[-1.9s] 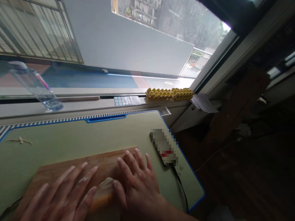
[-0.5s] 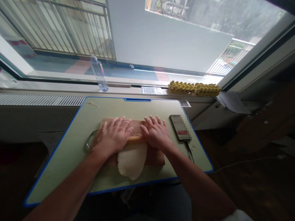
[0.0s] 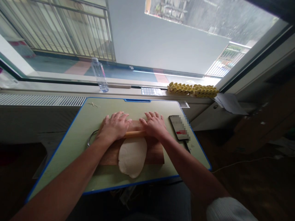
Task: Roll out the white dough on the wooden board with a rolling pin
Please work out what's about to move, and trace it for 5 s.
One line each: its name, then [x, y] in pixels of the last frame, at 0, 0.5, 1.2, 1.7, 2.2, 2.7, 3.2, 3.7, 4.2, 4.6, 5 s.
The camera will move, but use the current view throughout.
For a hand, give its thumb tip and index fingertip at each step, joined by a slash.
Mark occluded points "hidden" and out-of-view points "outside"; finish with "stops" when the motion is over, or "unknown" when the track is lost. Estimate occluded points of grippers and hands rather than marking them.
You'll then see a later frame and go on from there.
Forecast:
wooden rolling pin: [133, 134] [135, 138] [135, 146] [134, 137] [133, 133] [128, 132] [137, 119] [131, 130] [126, 139] [129, 141] [131, 141]
white dough: [133, 156] [132, 155] [133, 156] [132, 155] [132, 154] [136, 151] [129, 135] [127, 144] [125, 147] [128, 147] [128, 147]
left hand: [130, 120]/[128, 115] [131, 132]/[129, 124] [131, 142]/[128, 130] [132, 128]/[130, 120] [130, 119]/[129, 114] [144, 163]/[142, 148] [128, 146]/[132, 142] [114, 153]/[121, 147] [119, 133]/[121, 126] [123, 132]/[127, 123] [126, 129]/[128, 120]
right hand: [140, 118]/[145, 113] [144, 131]/[150, 121] [145, 138]/[149, 128] [142, 127]/[147, 119] [138, 122]/[142, 117] [137, 137]/[137, 132] [143, 126]/[144, 126] [138, 138]/[140, 134] [133, 147]/[136, 141] [136, 138]/[138, 133] [139, 130]/[141, 125]

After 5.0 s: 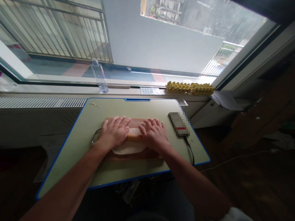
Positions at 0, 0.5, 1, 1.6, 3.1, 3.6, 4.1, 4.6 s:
wooden rolling pin: [133, 138] [134, 133] [135, 129] [136, 127] [134, 127] [134, 125] [134, 128] [133, 137]
white dough: [130, 144] [131, 141] [132, 139] stops
left hand: [128, 127]/[129, 118] [131, 121]/[131, 115] [132, 116]/[129, 112] [131, 111]/[129, 114] [130, 114]/[128, 110] [128, 108]/[127, 108] [128, 116]/[127, 111] [126, 135]/[124, 125]
right hand: [140, 127]/[143, 122] [139, 121]/[143, 118] [141, 114]/[146, 115] [143, 109]/[147, 112] [143, 114]/[147, 110] [143, 110]/[148, 107] [143, 115]/[147, 112] [143, 127]/[145, 120]

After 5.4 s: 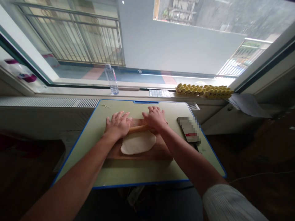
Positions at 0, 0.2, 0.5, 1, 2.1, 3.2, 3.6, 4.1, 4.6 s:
wooden rolling pin: [137, 128] [138, 126] [138, 127] [139, 135] [139, 133] [141, 140] [141, 145] [142, 151] [141, 148]
left hand: [130, 118]/[129, 113] [129, 114]/[128, 111] [130, 114]/[129, 111] [133, 127]/[131, 119] [130, 124]/[126, 117] [132, 131]/[130, 122] [132, 137]/[130, 127] [131, 144]/[131, 134] [131, 142]/[131, 132]
right hand: [144, 112]/[148, 109] [143, 108]/[147, 106] [144, 109]/[148, 107] [148, 125]/[152, 117] unknown

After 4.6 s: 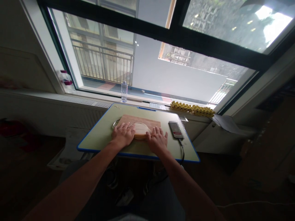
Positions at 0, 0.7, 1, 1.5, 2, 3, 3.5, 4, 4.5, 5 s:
wooden rolling pin: [140, 136] [139, 132] [139, 131] [139, 130] [138, 127] [139, 125] [139, 128] [140, 132] stops
left hand: [133, 129]/[134, 125] [135, 124]/[134, 120] [135, 122]/[134, 119] [135, 119]/[134, 117] [133, 114]/[132, 115] [135, 110]/[133, 111] [135, 116]/[132, 115] [135, 122]/[132, 118] [134, 126]/[132, 122] [135, 123]/[133, 120]
right hand: [147, 132]/[153, 128] [147, 126]/[150, 124] [147, 125]/[149, 123] [145, 123]/[148, 121] unknown

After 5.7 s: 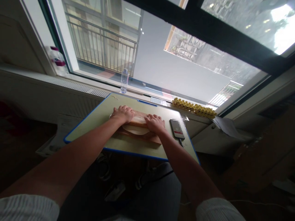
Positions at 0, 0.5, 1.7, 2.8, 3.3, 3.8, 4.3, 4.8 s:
wooden rolling pin: [138, 124] [139, 121] [141, 119] [140, 120] [139, 122] [138, 123] [137, 126] [136, 133]
left hand: [134, 111]/[132, 111] [132, 104]/[130, 104] [133, 100]/[132, 100] [135, 102]/[134, 102] [135, 107]/[133, 105] [135, 110]/[132, 108] [134, 113]/[131, 111] [130, 124]/[130, 118]
right hand: [146, 117]/[148, 116] [148, 112]/[149, 115] [149, 107]/[151, 109] [147, 110]/[151, 110] [147, 112]/[152, 111] [146, 115]/[152, 112] [146, 119]/[152, 116] [145, 131]/[152, 125]

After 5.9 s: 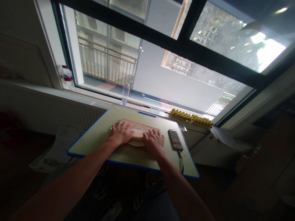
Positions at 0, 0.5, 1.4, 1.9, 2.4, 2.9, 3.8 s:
wooden rolling pin: [137, 139] [137, 137] [137, 136] [137, 135] [136, 134] [137, 133] [137, 130]
left hand: [133, 130]/[131, 125] [134, 129]/[131, 124] [135, 126]/[133, 122] [135, 124]/[133, 122] [135, 123]/[132, 121] [134, 121]/[131, 121] [132, 117]/[130, 117]
right hand: [145, 133]/[148, 130] [146, 132]/[149, 126] [144, 129]/[148, 125] [142, 128]/[148, 126] [143, 127]/[148, 127] [143, 125]/[148, 126] [145, 118]/[149, 124]

